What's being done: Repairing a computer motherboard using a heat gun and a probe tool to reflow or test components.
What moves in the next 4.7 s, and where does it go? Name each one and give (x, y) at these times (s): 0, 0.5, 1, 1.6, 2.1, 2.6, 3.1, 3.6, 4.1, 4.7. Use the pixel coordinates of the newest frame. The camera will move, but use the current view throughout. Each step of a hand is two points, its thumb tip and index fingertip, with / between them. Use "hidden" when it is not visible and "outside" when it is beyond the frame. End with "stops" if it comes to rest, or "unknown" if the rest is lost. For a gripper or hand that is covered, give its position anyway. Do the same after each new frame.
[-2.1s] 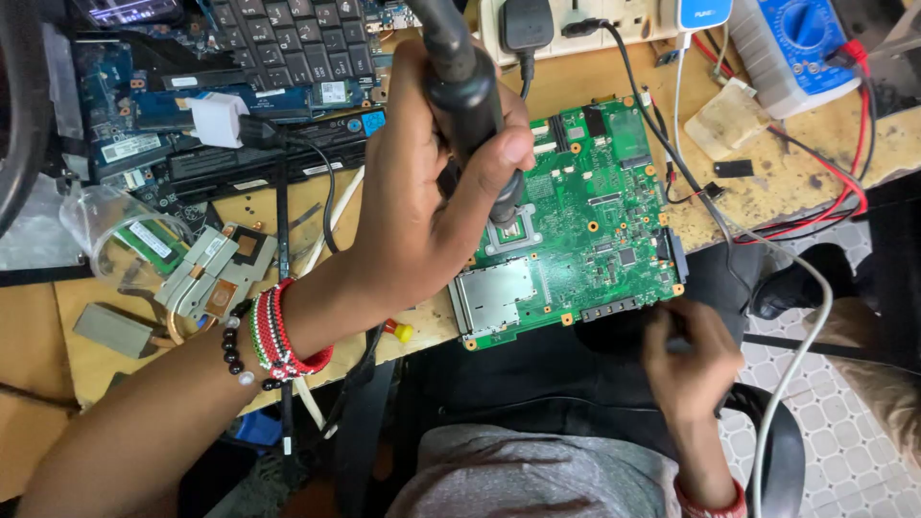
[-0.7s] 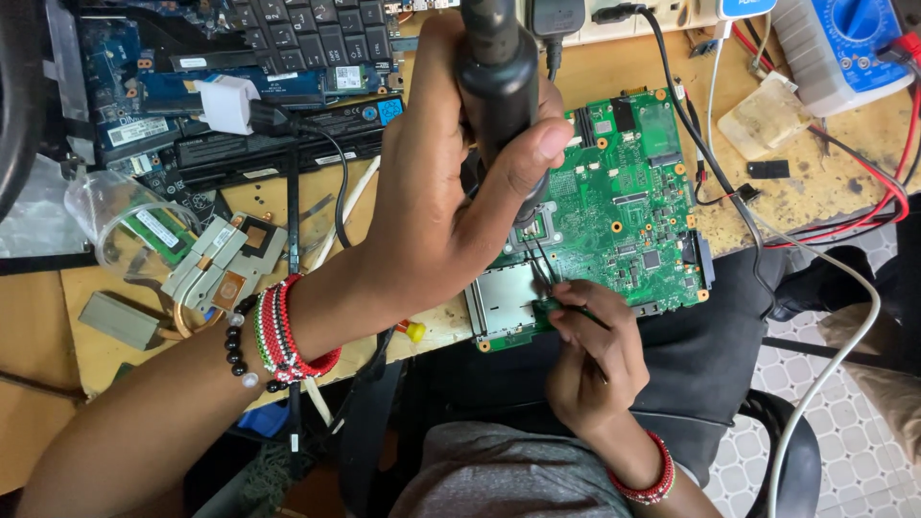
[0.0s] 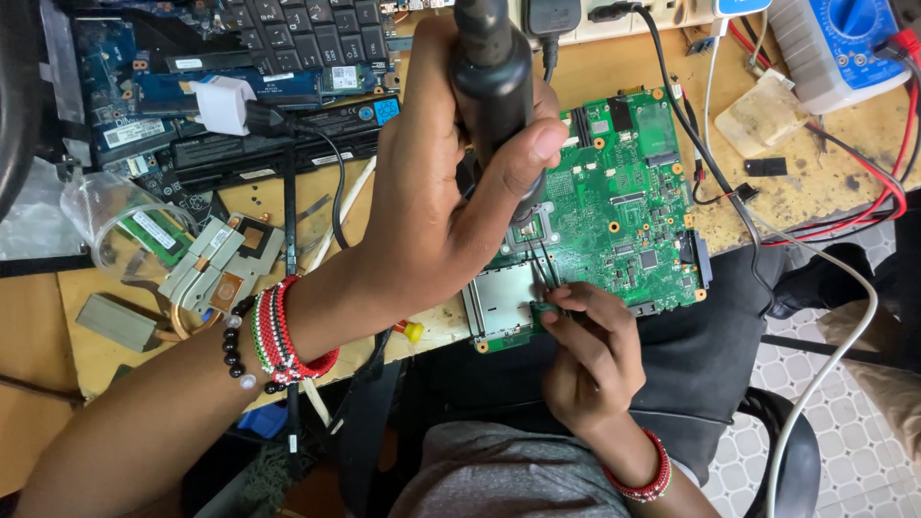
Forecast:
left hand: (555, 132)/(517, 89) (552, 138)/(514, 86) (557, 141)/(520, 102) (555, 138)/(518, 98) (557, 140)/(522, 95) (558, 145)/(524, 97) (553, 147)/(526, 100) (551, 148)/(520, 94) (551, 147)/(520, 95) (551, 148)/(518, 111)
right hand: (563, 320)/(551, 318) (563, 314)/(548, 317) (565, 312)/(552, 315) (581, 305)/(566, 307) (584, 302)/(568, 310) (575, 302)/(568, 299) (572, 313)/(563, 290) (571, 324)/(550, 291) stops

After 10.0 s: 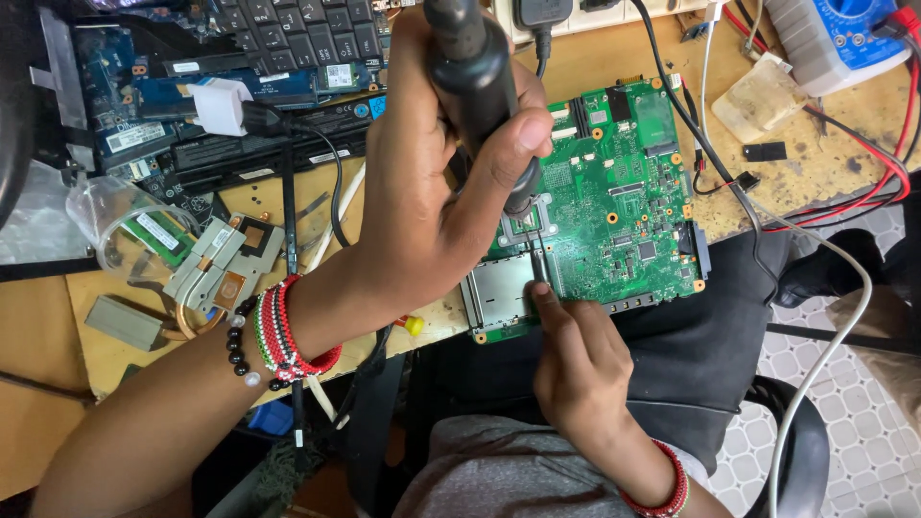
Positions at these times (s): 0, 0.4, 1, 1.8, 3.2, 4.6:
right hand: (560, 321)/(541, 287) (562, 316)/(543, 285) (555, 324)/(534, 285) (563, 322)/(540, 287) (547, 323)/(528, 278) (575, 331)/(560, 288)

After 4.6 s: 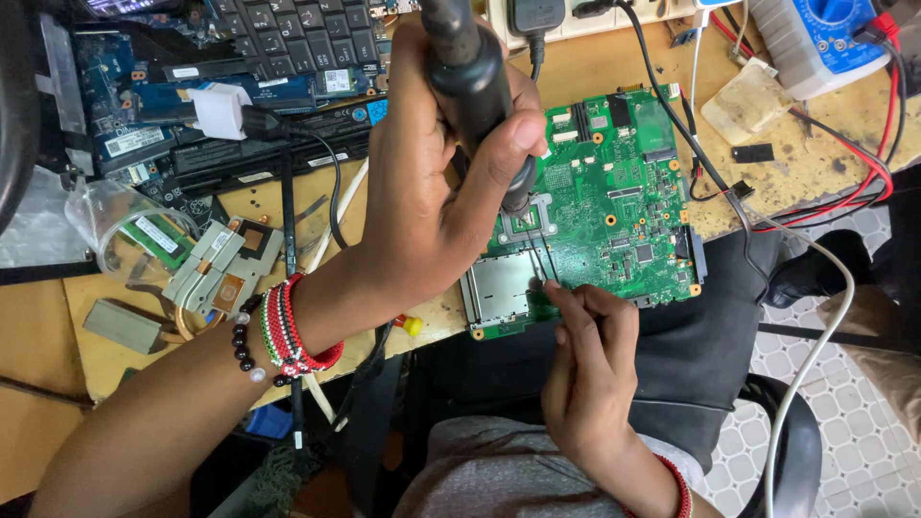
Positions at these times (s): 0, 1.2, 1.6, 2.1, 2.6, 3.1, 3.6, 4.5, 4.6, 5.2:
black tweezers: (547, 269) (554, 266) (551, 265) (542, 264) (551, 269) (550, 270) (544, 262) (545, 257) (546, 253) (550, 246)
right hand: (571, 330)/(556, 288) (573, 323)/(554, 278) (573, 320)/(551, 276) (560, 321)/(539, 276) (564, 314)/(547, 284) (563, 311)/(545, 289) (560, 305)/(544, 277) (569, 292)/(541, 281) (571, 293)/(560, 270) (566, 272)/(564, 263)

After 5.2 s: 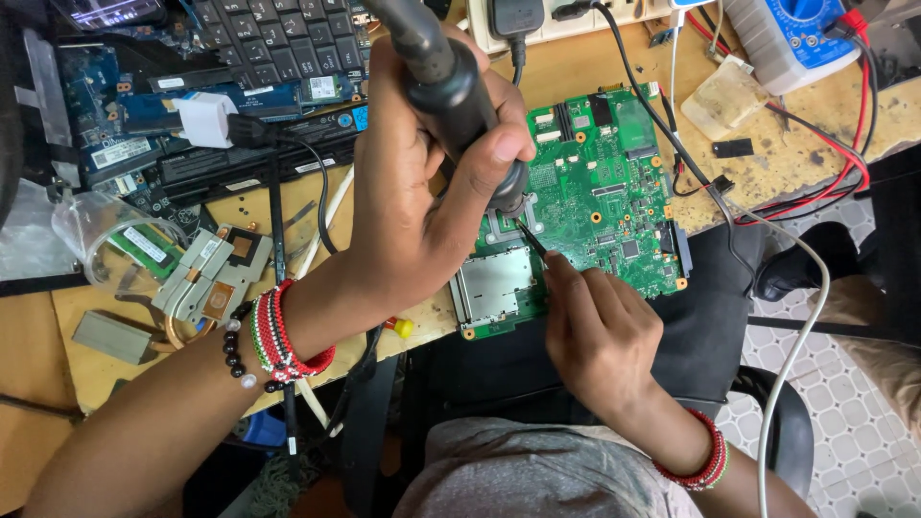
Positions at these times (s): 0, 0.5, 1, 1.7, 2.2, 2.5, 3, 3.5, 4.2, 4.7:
black tweezers: (537, 246) (540, 242) (542, 245) (547, 250) (547, 251) (553, 259) (562, 263) (546, 269) (533, 264) (589, 257)
right hand: (554, 271)/(551, 262) (554, 263)/(554, 251) (557, 265)/(556, 266) (570, 266)/(560, 264) (570, 265)/(562, 267) (566, 273)/(561, 260) (575, 283)/(574, 276) (559, 282)/(553, 275) (548, 283)/(542, 284) (599, 283)/(583, 277)

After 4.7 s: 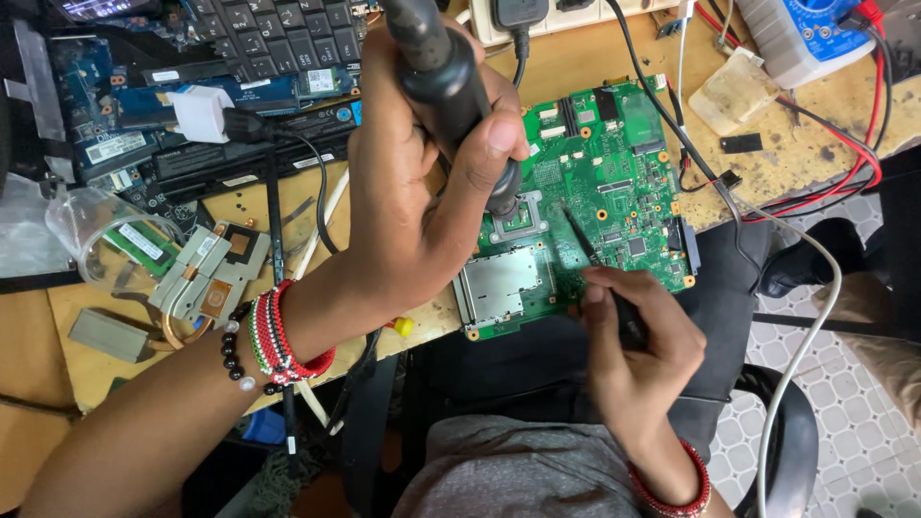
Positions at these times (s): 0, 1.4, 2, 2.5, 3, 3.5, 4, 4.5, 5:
black tweezers: (593, 258) (544, 255) (536, 267) (573, 256) (547, 253) (566, 254) (536, 258) (571, 253) (544, 245)
right hand: (603, 284)/(587, 278) (568, 284)/(564, 278) (533, 309)/(519, 293) (596, 271)/(595, 261) (563, 281)/(559, 276) (583, 270)/(584, 254) (520, 296)/(527, 289) (594, 263)/(593, 251) (556, 269)/(554, 270)

